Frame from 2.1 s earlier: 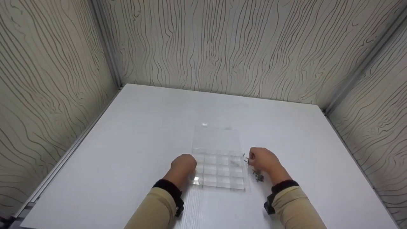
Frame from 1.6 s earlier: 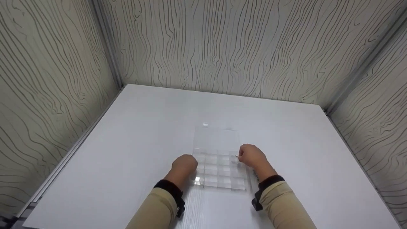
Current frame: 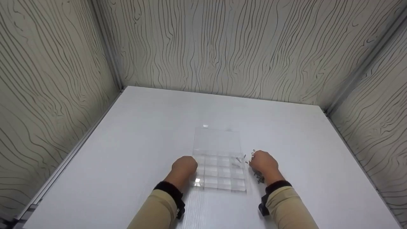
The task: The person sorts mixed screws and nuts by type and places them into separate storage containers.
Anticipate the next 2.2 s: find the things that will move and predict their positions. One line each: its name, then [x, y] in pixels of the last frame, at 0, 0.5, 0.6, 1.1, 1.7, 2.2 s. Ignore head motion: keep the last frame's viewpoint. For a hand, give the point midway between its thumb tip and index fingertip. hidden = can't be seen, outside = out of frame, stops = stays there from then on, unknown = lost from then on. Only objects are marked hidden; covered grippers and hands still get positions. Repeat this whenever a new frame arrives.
medium silver screw: [251, 161] [248, 155] [245, 152] [227, 152] [226, 160] [226, 163]
right hand: [258, 170] [255, 163] [252, 161] [236, 160] [233, 163] [251, 157]

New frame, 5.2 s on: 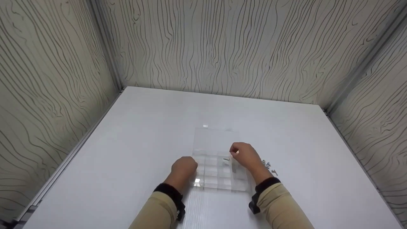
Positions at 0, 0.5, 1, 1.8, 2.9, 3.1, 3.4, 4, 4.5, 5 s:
long silver screw: hidden hidden [257, 167] [243, 156] [235, 160] stops
short silver screw: hidden hidden hidden hidden hidden [256, 172] [255, 174] [251, 162] [237, 161] [228, 166]
right hand: [236, 159] [257, 165] [265, 177] [252, 164] [257, 169] [261, 176] [261, 180] [256, 169] [241, 167] [234, 172]

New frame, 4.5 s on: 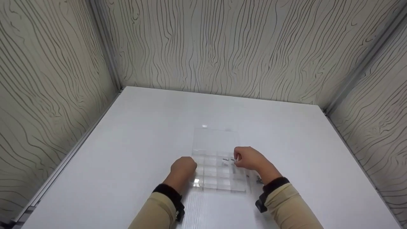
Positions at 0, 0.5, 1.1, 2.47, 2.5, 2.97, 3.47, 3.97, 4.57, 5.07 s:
short silver screw: [236, 161] [227, 167] stops
tiny silver screw: hidden hidden hidden [247, 164] [246, 164] [238, 171] stops
tiny silver screw: hidden hidden hidden hidden hidden hidden hidden [248, 160] [246, 160] [240, 165]
right hand: [240, 167] [233, 173] [246, 169] [253, 171] [252, 170] [246, 171] [254, 164] [254, 169] [252, 167] [246, 171]

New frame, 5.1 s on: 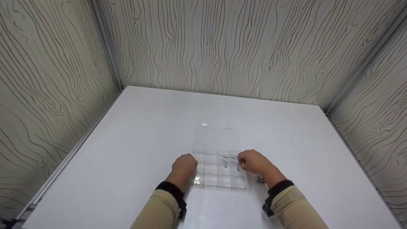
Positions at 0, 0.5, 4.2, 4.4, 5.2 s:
right hand: [246, 170] [251, 164] [245, 168] [245, 170] [252, 162]

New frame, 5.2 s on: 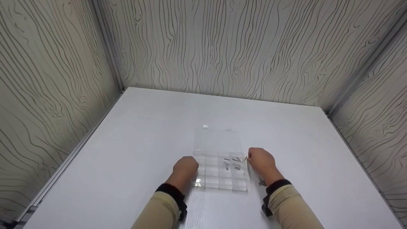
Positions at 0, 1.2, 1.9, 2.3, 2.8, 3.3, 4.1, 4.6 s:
short silver screw: [249, 158] [242, 156] [230, 164] [227, 166] [227, 166] [227, 166] hidden hidden
medium silver screw: hidden hidden hidden hidden [247, 159] [249, 159] [227, 158] [226, 161]
right hand: [254, 164] [247, 162] [236, 170] [248, 160] [252, 167] [256, 166] [234, 165] [244, 159]

